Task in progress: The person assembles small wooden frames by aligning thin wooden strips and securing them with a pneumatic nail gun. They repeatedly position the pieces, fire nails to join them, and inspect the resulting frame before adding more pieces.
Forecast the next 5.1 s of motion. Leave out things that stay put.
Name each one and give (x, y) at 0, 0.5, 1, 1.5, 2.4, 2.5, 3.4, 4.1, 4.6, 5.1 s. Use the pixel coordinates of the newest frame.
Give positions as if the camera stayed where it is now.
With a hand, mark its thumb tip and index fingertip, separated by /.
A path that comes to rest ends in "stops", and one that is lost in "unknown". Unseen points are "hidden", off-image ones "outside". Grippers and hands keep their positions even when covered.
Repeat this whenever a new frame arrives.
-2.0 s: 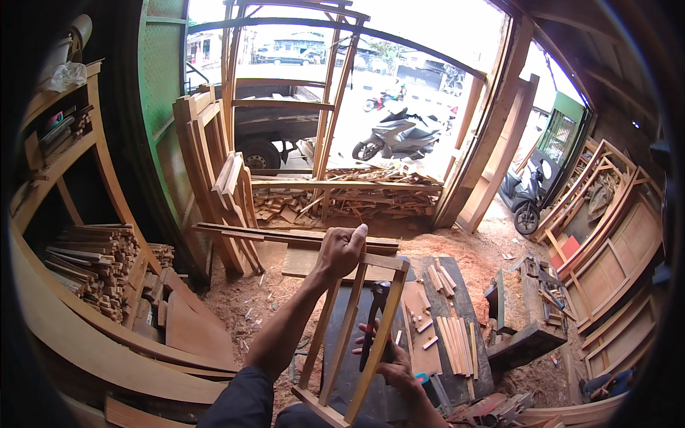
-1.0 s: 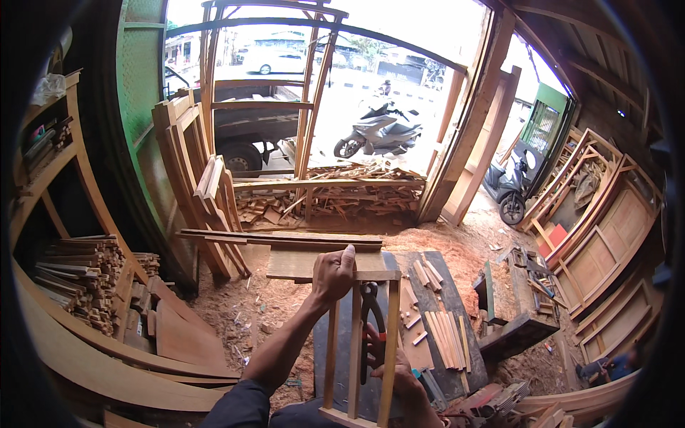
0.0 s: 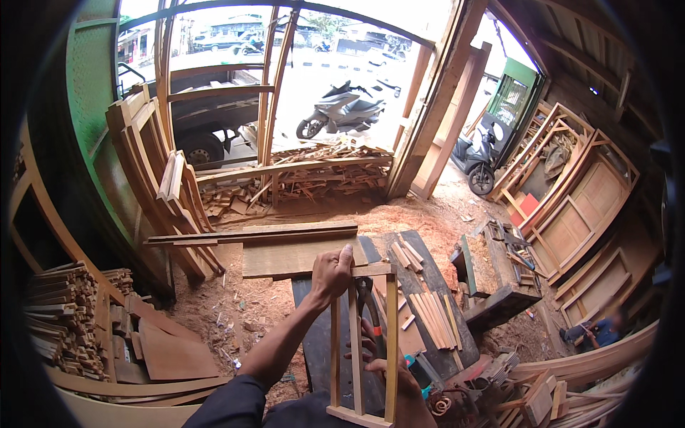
small slatted wooden frame: (359, 342) (370, 342) (397, 352) (416, 365) (369, 358) (357, 356) (347, 347) (349, 352) (349, 357) (349, 360)
red and black handled pincers: (369, 317) (382, 316) (419, 328) (457, 341) (401, 361) (391, 358) (384, 334) hidden hidden hidden
left hand: (348, 246)/(345, 271) (377, 255)/(367, 274) (417, 276)/(393, 296) (437, 287)/(411, 304) (374, 300)/(364, 305) (361, 305)/(351, 309) (345, 331)/(340, 324) (350, 336)/(346, 330) (350, 338)/(346, 332) (346, 348)/(348, 334)
right hand: (369, 370)/(362, 323) (376, 358)/(368, 327) (418, 364)/(403, 349) (457, 372)/(434, 354) (401, 381)/(394, 365) (391, 369)/(387, 357) (363, 340)/(367, 336) (385, 338)/(391, 317) (366, 342)/(365, 333) (368, 345)/(364, 333)

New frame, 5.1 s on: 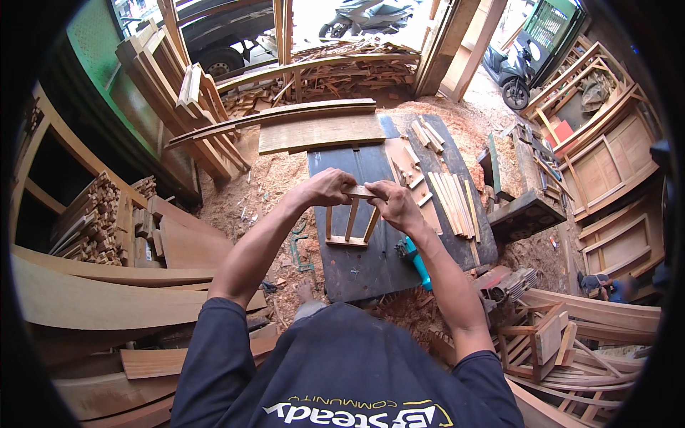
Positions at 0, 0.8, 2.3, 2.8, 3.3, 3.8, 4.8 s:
teal pneumatic nail gun: (414, 260) (414, 260) (399, 172) (393, 171) (390, 169) (397, 165) (414, 155)
left hand: (349, 202)/(353, 189) (350, 196)/(357, 182) (352, 205)/(352, 199) (355, 204)/(350, 200) (356, 209)/(354, 188) (359, 212)/(358, 170) (360, 215)/(361, 186)
right hand: (372, 199)/(368, 186) (410, 205)/(416, 194) (409, 188)/(418, 185) (403, 187)/(415, 188) (402, 186)/(413, 185) (409, 185)/(420, 183) (421, 181)/(429, 179)

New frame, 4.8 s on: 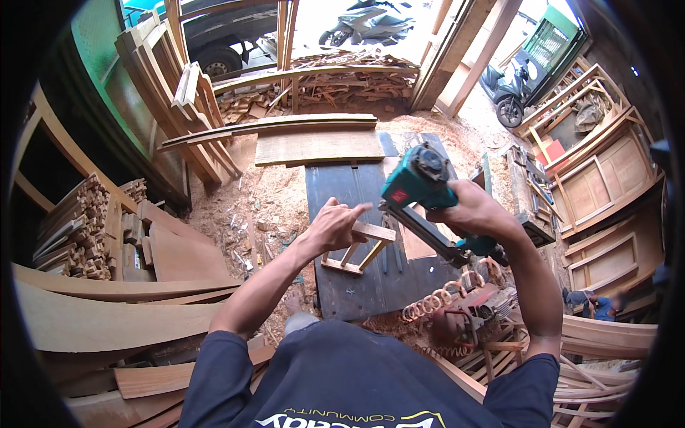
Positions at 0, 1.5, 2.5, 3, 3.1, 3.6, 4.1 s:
small slatted wooden frame: (354, 246) (363, 248) (344, 224) (355, 205) (366, 207) (363, 227) (356, 232)
teal pneumatic nail gun: (428, 193) (452, 261) (414, 327) (414, 328) (415, 321) (422, 296) (407, 185)
left hand: (362, 240)/(364, 212) (354, 250)/(365, 212) (333, 229)/(326, 212) (351, 230)/(356, 228) (358, 209)/(362, 208) (369, 207)/(366, 214) (372, 213)/(369, 224)
right hand: (433, 218)/(438, 214) (444, 287)/(454, 285) (404, 331)/(410, 340) (403, 334)/(412, 335) (404, 329)/(415, 329) (414, 311)/(426, 312) (415, 217)/(427, 217)

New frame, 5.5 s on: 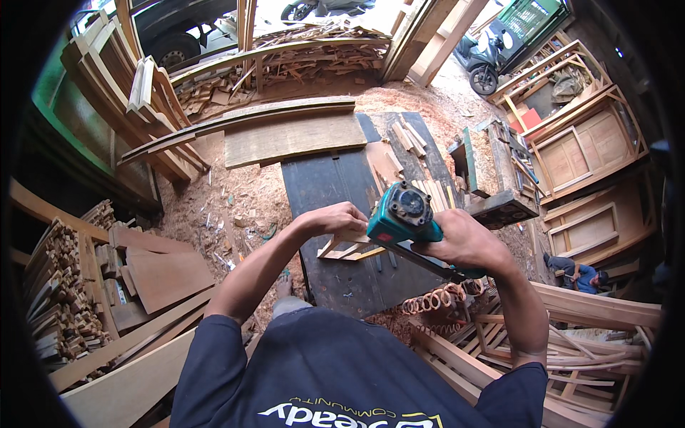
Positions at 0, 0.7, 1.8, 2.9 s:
small slatted wooden frame: (349, 245) (356, 271) (423, 375) outside
teal pneumatic nail gun: (407, 223) (431, 263) (455, 310) hidden
left hand: (367, 229)/(366, 231) (353, 283)/(347, 266) (417, 363)/(423, 344) outside
right hand: (419, 248)/(426, 237) (421, 272)/(431, 262) (426, 390)/(423, 384) outside

